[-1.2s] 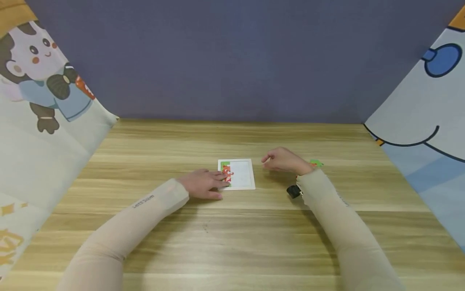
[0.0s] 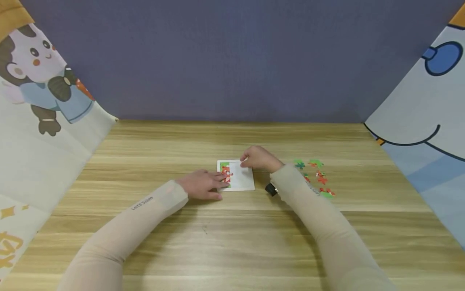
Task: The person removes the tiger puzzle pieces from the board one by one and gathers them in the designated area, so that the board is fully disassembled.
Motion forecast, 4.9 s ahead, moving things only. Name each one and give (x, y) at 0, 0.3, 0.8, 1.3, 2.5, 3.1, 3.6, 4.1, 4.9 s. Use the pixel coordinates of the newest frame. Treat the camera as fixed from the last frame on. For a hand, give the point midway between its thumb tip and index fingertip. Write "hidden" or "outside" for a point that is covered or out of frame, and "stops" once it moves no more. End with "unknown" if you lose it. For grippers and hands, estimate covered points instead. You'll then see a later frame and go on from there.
right hand: (243, 165) (241, 165) (236, 169) (238, 170) (231, 170) (226, 169) (223, 167) (226, 166) (231, 161)

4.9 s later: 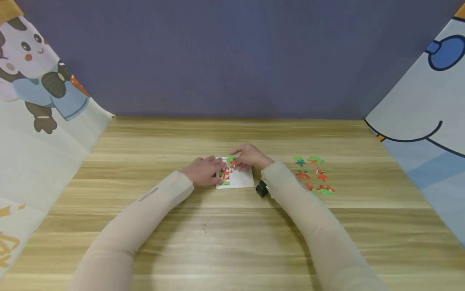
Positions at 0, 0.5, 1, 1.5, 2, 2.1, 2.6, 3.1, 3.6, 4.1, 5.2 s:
green and orange tiger corner puzzle piece: (232, 161) (236, 160) (242, 159) (250, 160) (262, 158) (265, 158) (279, 155) (295, 154) (308, 154) (319, 153) (336, 156)
right hand: (233, 159) (238, 158) (245, 156) (254, 156) (267, 155) (269, 155) (284, 151) (300, 150) (314, 149) (325, 148) (344, 151)

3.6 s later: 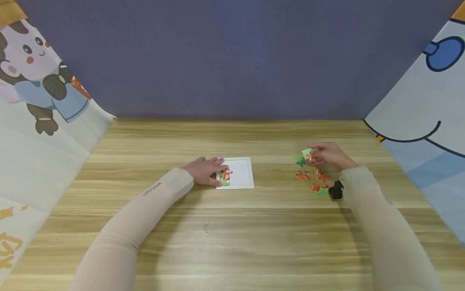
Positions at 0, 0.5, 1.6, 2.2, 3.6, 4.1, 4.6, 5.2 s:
green and orange tiger corner puzzle piece: (307, 154) (319, 154) (335, 156) (336, 159) (334, 162) (334, 163) hidden hidden
right hand: (313, 150) (324, 149) (344, 151) (345, 154) (343, 158) (343, 158) (326, 152) (310, 155)

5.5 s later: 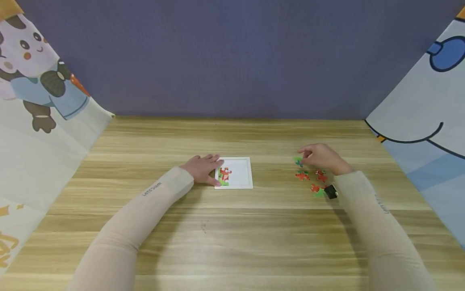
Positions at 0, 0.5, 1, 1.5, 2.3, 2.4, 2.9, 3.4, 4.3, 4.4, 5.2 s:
orange tiger edge puzzle piece: (225, 171) (225, 171) (225, 171) (225, 171) (225, 171) (225, 171) (228, 171) (228, 171) (230, 166) (232, 165) (260, 162)
right hand: (302, 157) (284, 161) (262, 166) (244, 169) (236, 172) (236, 173) (234, 173) (234, 172) (237, 167) (239, 166) (264, 159)

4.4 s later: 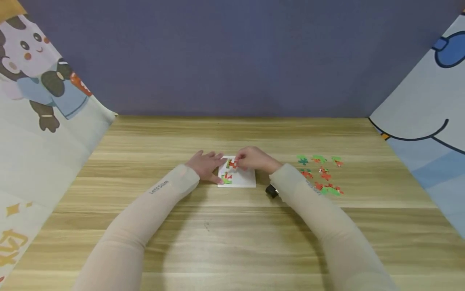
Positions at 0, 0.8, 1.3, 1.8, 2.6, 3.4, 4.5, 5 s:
orange tiger edge puzzle piece: (232, 164) (260, 161) (273, 161) (290, 161) (316, 162) (333, 166) (340, 170) (340, 171)
right hand: (239, 165) (264, 158) (277, 158) (295, 158) (322, 158) (340, 161) (348, 167) unknown

